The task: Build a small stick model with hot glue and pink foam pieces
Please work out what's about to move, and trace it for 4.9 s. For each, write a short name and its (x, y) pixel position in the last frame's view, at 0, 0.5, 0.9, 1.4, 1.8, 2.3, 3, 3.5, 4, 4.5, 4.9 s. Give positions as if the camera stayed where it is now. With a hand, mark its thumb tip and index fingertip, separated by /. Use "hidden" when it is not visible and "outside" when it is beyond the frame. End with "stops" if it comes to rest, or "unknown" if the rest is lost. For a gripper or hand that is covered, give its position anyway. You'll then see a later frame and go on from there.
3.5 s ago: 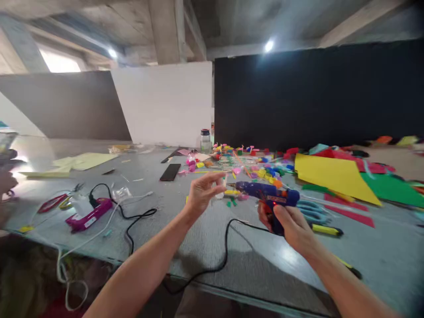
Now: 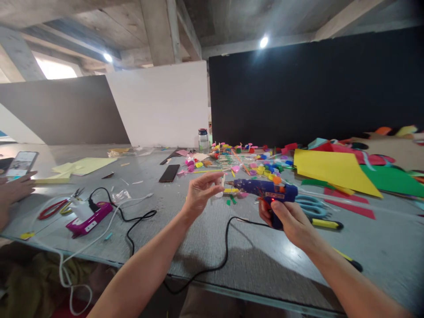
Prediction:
blue hot glue gun: (269, 192) (268, 193) (269, 190) (271, 190) (227, 200) (232, 205) stops
short wooden stick: (224, 180) (223, 179) (224, 181) (212, 170) (203, 165) (208, 169) (236, 194) (241, 201) (243, 202) (244, 204) (244, 206)
short wooden stick: hidden hidden hidden hidden hidden hidden (256, 200) (246, 202) stops
left hand: (226, 188)/(223, 175) (225, 187)/(221, 174) (227, 189)/(224, 176) (213, 176)/(209, 166) (204, 171)/(201, 161) (212, 175)/(208, 164) (240, 204)/(235, 184) (246, 213)/(244, 191) (248, 213)/(247, 194) (249, 216)/(249, 196) (249, 215)/(249, 198)
right hand: (270, 199)/(267, 217) (269, 201)/(268, 219) (270, 198)/(268, 216) (273, 183)/(263, 196) (235, 193)/(231, 207) (244, 212)/(248, 218) (258, 206)/(262, 214) (246, 208)/(254, 219) (247, 211)/(256, 221) (249, 211)/(255, 218) (249, 212)/(252, 213)

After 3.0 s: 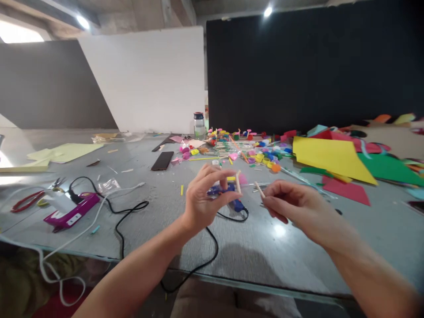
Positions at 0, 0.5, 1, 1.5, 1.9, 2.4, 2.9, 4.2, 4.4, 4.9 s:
short wooden stick: (238, 184) (246, 192) (248, 194) (249, 195) (249, 197) (249, 203) (253, 201) (250, 206) (250, 201) (261, 229)
short wooden stick: (260, 190) (250, 193) (251, 195) (252, 195) (252, 196) (252, 201) (255, 199) (252, 205) (251, 198) (261, 226)
left hand: (242, 195)/(238, 172) (251, 205)/(250, 181) (252, 205)/(254, 183) (254, 208)/(255, 186) (254, 207)/(256, 189) (255, 216)/(251, 199) (256, 229)/(252, 182) (249, 197)/(242, 197) (243, 188)/(245, 186) (252, 228)/(252, 224)
right hand: (261, 197)/(265, 205) (250, 200)/(259, 211) (251, 203)/(261, 213) (254, 203)/(260, 210) (254, 204)/(258, 205) (252, 210)/(260, 218) (258, 210)/(266, 216) (256, 210)/(262, 218) (256, 206)/(265, 215) (268, 225)/(268, 232)

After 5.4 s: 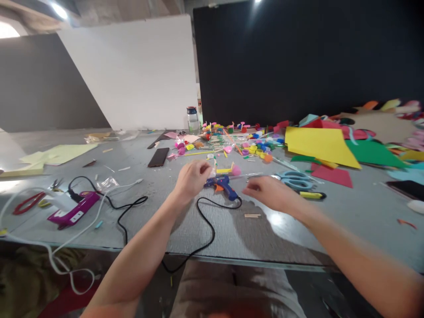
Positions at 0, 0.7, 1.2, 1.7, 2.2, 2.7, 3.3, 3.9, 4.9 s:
blue hot glue gun: (221, 183) (245, 159) (317, 193) (330, 190) (307, 198) (288, 200) (283, 198) (287, 201) (286, 200)
short wooden stick: (252, 216) (252, 216) (252, 216) (252, 216) (236, 210) (234, 208) (234, 199) stops
short wooden stick: (252, 215) (252, 215) (252, 215) (252, 215) (238, 209) (236, 208) (236, 199) stops
left hand: (210, 169)/(210, 173) (186, 140)/(189, 139) (252, 221)/(249, 214) (231, 202)/(231, 200) (239, 214)/(232, 208) (242, 218)/(234, 206) (240, 210)/(237, 195) (241, 209)/(237, 189) (242, 211)/(238, 189)
right hand: (243, 189)/(251, 197) (251, 169)/(253, 171) (324, 204)/(324, 208) (322, 207)/(328, 215) (301, 213)/(305, 220) (286, 213)/(286, 216) (282, 211)/(276, 211) (286, 214)/(276, 215) (285, 213)/(280, 221)

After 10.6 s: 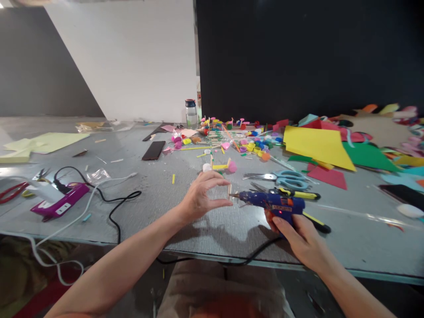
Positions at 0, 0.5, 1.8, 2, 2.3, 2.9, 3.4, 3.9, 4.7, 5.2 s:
blue hot glue gun: (277, 202) (277, 201) (279, 199) (282, 198) (277, 185) (197, 186) (179, 181) stops
short wooden stick: (229, 192) (228, 192) (229, 194) (230, 194) (219, 181) (193, 158) (214, 176) (224, 186) stops
short wooden stick: (231, 192) (230, 192) (231, 194) (232, 194) (221, 181) (195, 158) (216, 176) (226, 186) stops
short wooden stick: hidden hidden (235, 195) (235, 195) (235, 195) hidden hidden (230, 183) stops
left hand: (233, 206)/(230, 184) (233, 205)/(230, 185) (234, 208)/(232, 187) (234, 209)/(232, 187) (225, 193)/(219, 173) (196, 166)/(189, 153) (220, 188)/(215, 169) (230, 198)/(226, 177) stops
right hand: (272, 218)/(269, 222) (273, 217)/(270, 221) (273, 214)/(270, 219) (275, 212)/(272, 218) (274, 193)/(265, 200) (192, 175)/(190, 188) (235, 195)/(233, 198) (230, 183)/(237, 192) stops

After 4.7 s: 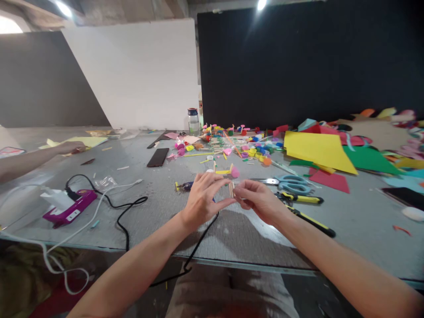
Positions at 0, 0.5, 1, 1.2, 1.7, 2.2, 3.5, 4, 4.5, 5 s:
short wooden stick: (231, 190) (230, 190) (229, 189) (229, 189) (230, 195) (228, 191) (233, 190) (234, 191) (236, 205) (234, 210)
short wooden stick: (232, 190) (232, 190) (230, 189) (230, 188) (231, 194) (229, 189) (233, 188) (234, 189) (236, 203) (234, 209)
short wooden stick: (234, 189) (233, 189) (232, 188) (232, 187) (232, 193) (229, 188) (233, 187) (234, 187) (236, 202) (235, 208)
left hand: (236, 201)/(233, 182) (236, 201)/(231, 183) (232, 195)/(228, 182) (234, 198)/(229, 185) (230, 189)/(229, 193) (227, 184)/(224, 191) (223, 183)/(218, 190) (223, 184)/(228, 184) (233, 203)/(232, 201) (233, 210)/(231, 210)
right hand: (233, 188)/(240, 195) (232, 188)/(240, 197) (233, 188)/(233, 197) (228, 194)/(232, 201) (230, 199)/(237, 206) (232, 195)/(235, 200) (237, 191)/(241, 201) (238, 191)/(242, 200) (240, 201)/(246, 210) (241, 209)/(241, 211)

